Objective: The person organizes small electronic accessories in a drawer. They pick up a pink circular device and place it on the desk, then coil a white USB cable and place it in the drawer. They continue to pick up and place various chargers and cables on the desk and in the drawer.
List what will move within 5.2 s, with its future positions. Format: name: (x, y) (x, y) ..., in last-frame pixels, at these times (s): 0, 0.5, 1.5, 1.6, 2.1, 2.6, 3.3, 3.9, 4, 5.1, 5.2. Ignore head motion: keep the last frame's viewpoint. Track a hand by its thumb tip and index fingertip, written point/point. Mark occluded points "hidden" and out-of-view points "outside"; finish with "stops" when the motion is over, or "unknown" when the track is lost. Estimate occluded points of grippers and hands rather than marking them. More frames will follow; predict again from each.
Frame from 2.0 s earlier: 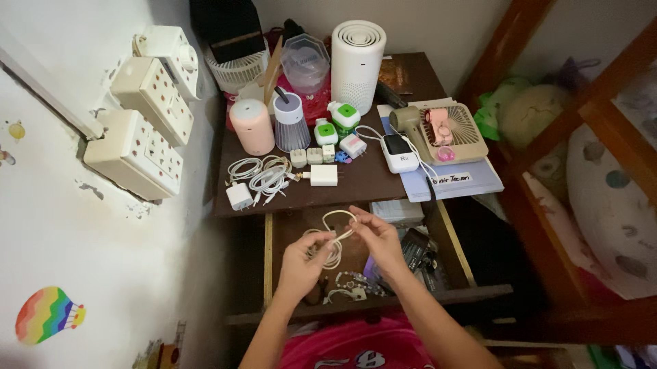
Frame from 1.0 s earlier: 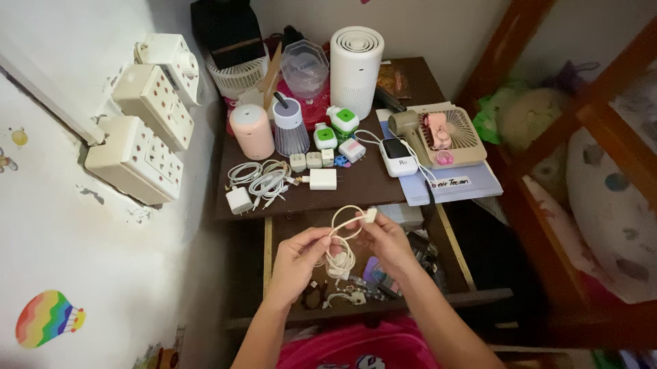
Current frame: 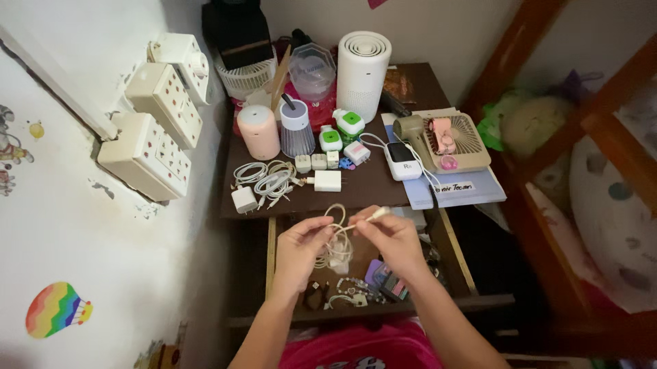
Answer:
white charger with wide-connector cable: (340, 240) (340, 240) (336, 230) (338, 230) (343, 244) (335, 251) (337, 252) (335, 251) (334, 250) (327, 252) (327, 252)
left hand: (330, 231)/(332, 220) (330, 227)/(334, 215) (343, 255)/(341, 237) (342, 250)/(344, 236) (344, 248)/(352, 244) (330, 255)/(340, 261) (339, 236)/(346, 225) (340, 232)/(345, 226) (339, 230)/(343, 222) (323, 230)/(327, 221) (326, 232)/(328, 221)
right hand: (360, 225)/(354, 221) (353, 250)/(350, 243) (366, 204)/(360, 195) (377, 200)/(372, 192) (408, 206)/(402, 201) (397, 226)/(387, 220) (366, 234)/(352, 225) (356, 219)/(350, 213) (356, 219)/(349, 214) (362, 219)/(363, 212) (363, 218)/(363, 214)

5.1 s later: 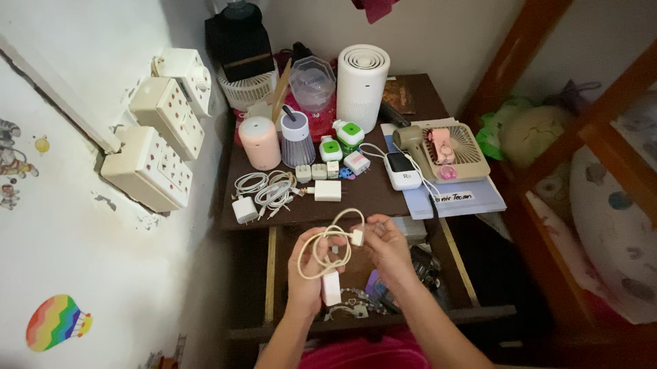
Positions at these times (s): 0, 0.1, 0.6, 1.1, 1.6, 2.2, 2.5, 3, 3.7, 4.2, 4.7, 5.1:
white charger with wide-connector cable: (328, 261) (328, 262) (325, 260) (335, 268) (337, 265) (331, 258) (333, 248) (331, 248) (325, 252) (331, 255) (342, 256) (343, 252)
left hand: (324, 240)/(328, 231) (327, 242)/(329, 230) (324, 238)/(326, 229) (338, 244)/(344, 239) (342, 241)/(350, 232) (344, 241)/(345, 233) (343, 245)/(344, 226) (339, 242)/(339, 224) (332, 226)/(340, 222) (340, 232)/(345, 228) (350, 226)/(360, 233) (344, 227)/(346, 230)
right hand: (363, 229)/(364, 222) (364, 227)/(363, 223) (368, 232)/(353, 229) (357, 246)/(351, 231) (356, 240)/(351, 231) (356, 238)/(351, 239) (354, 235)/(348, 242) (356, 228)/(350, 233) (387, 228)/(371, 238) (407, 231)/(398, 263) (376, 220)/(368, 215) (354, 240)/(346, 238)

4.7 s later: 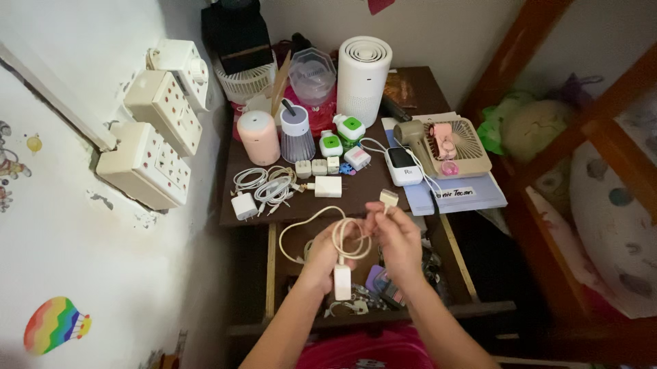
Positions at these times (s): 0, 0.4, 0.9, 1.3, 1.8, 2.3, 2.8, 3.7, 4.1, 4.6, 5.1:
white charger with wide-connector cable: (342, 253) (343, 248) (329, 246) (318, 242) (341, 244) (337, 255) (327, 257) (333, 268) (335, 269) (338, 266) (330, 259)
left hand: (350, 223)/(360, 229) (344, 223)/(346, 227) (323, 216)/(334, 221) (298, 217)/(311, 222) (312, 229)/(327, 225) (335, 227)/(354, 221) (324, 222)/(347, 225) (344, 240)/(362, 239) (349, 254)/(348, 235) (344, 251)/(355, 269) (311, 225)/(337, 223)
right hand: (377, 216)/(368, 211) (354, 237)/(347, 235) (361, 234)/(351, 220) (364, 240)/(357, 233) (365, 259)/(360, 248) (364, 259)/(362, 247) (360, 245)/(351, 236) (361, 249)/(355, 248) (358, 239)/(354, 240) (400, 207)/(393, 207) (410, 223)/(402, 214)

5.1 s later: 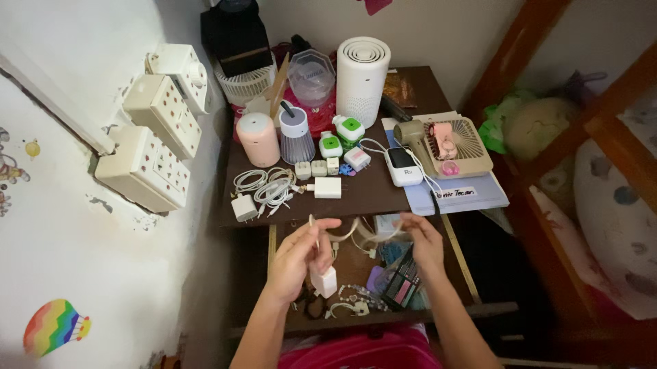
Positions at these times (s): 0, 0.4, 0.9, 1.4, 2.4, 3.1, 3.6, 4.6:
white charger with wide-connector cable: (331, 260) (340, 262) (330, 275) (320, 265) (323, 264) (336, 270) (342, 273) (340, 247)
left hand: (311, 226)/(337, 225) (352, 257)/(347, 283) (341, 241)/(342, 262) (308, 235)/(314, 254) (309, 219)/(332, 228) (342, 243)/(352, 262) (347, 245)/(363, 250) (337, 226)/(336, 193)
right hand: (411, 225)/(404, 215) (374, 242)/(361, 214) (363, 235)/(357, 235) (388, 244)/(380, 243) (375, 253)/(373, 204) (372, 225)/(367, 220) (379, 209)/(377, 199) (354, 250)/(344, 234)

